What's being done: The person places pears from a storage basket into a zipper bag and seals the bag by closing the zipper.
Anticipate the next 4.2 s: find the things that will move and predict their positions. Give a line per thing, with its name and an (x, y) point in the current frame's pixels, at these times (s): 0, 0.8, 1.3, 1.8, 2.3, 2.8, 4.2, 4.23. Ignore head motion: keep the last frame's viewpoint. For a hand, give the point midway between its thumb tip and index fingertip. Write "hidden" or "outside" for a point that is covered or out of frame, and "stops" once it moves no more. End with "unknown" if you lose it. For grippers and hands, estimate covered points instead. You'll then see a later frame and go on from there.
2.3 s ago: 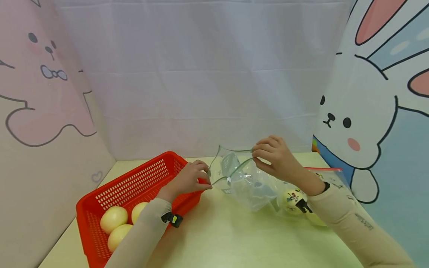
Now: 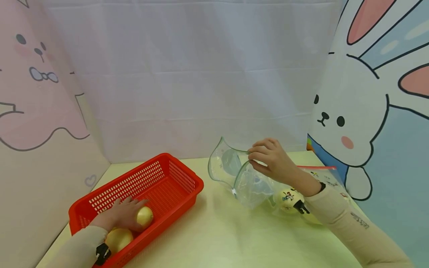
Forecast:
clear zipper bag with green trim: (244, 176) (244, 176) (243, 177) (242, 177) (243, 183) stops
pale yellow pear: (143, 217) (143, 204) (163, 179) (184, 169) (207, 167) (219, 173) (219, 189) (218, 190)
left hand: (146, 215) (145, 205) (163, 180) (186, 171) (210, 169) (221, 175) (218, 186) (218, 187)
right hand: (248, 162) (247, 162) (246, 162) (244, 162) (239, 163) (241, 160) (240, 163) (240, 163)

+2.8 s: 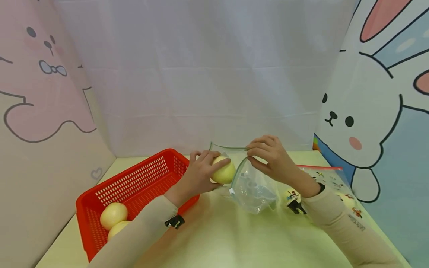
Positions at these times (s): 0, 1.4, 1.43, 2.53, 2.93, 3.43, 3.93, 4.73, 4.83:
pale yellow pear: (223, 170) (222, 187) (222, 188) (248, 189) stops
left hand: (224, 173) (222, 184) (222, 184) (217, 180) (205, 178) (175, 177) (139, 187) (127, 210) (128, 210)

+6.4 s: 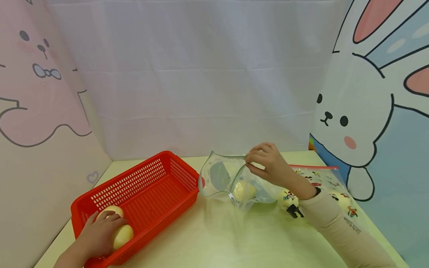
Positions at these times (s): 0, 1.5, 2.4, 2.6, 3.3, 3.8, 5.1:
pale yellow pear: (121, 237) (142, 202) (197, 173) (208, 173) (215, 177) (216, 185) (234, 198)
left hand: (125, 237) (141, 203) (198, 175) (207, 174) (213, 178) (214, 186) (216, 188)

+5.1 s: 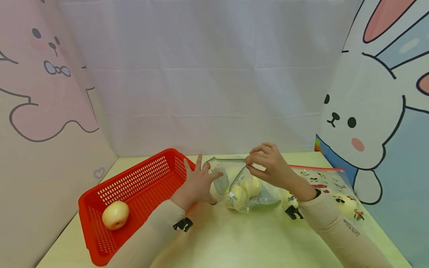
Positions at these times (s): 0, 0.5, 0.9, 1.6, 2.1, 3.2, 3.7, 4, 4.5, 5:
pale yellow pear: (116, 215) (116, 215) (116, 215) (116, 215) (116, 215) hidden (119, 213) (120, 211) (119, 201) (138, 193)
left hand: (219, 187) (218, 187) (201, 186) (149, 189) (121, 197) unknown

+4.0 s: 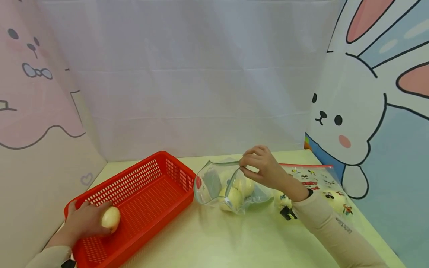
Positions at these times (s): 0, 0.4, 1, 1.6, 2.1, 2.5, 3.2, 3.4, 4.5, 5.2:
clear zipper bag with green trim: (233, 187) (232, 186) (233, 186) (233, 186) (235, 187) (238, 187) (238, 187) (238, 188) (234, 180) (228, 172)
pale yellow pear: (110, 218) (109, 209) (129, 199) (167, 188) (197, 182) (212, 186) (213, 192) (213, 193) (218, 183) (215, 173)
left hand: (111, 218) (110, 210) (130, 200) (169, 189) (197, 182) (213, 186) (214, 189) (212, 189) (197, 181) (193, 153)
right hand: (240, 169) (239, 168) (239, 168) (239, 169) (238, 170) (237, 170) (239, 170) (240, 168) (247, 155) (253, 143)

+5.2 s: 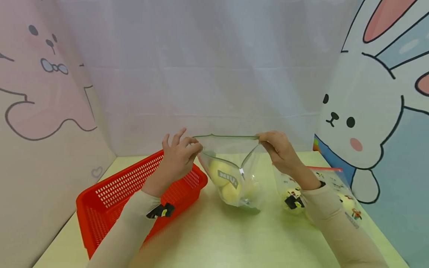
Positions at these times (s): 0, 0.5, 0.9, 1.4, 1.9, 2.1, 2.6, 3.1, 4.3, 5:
clear zipper bag with green trim: (233, 171) (232, 165) (233, 164) (232, 166) (230, 167) (228, 168) (227, 168) (227, 169) (231, 182) (233, 185)
pale yellow pear: (220, 172) (224, 165) (229, 169) (225, 173) (225, 173) (225, 173) (225, 173) (225, 173) hidden hidden
left hand: (199, 151) (200, 136) (204, 133) (209, 138) (211, 140) (212, 141) (211, 141) (210, 140) (242, 165) (233, 156)
right hand: (259, 144) (263, 134) (263, 133) (256, 141) (252, 158) (245, 179) (237, 186) (242, 175) (246, 167) (255, 158)

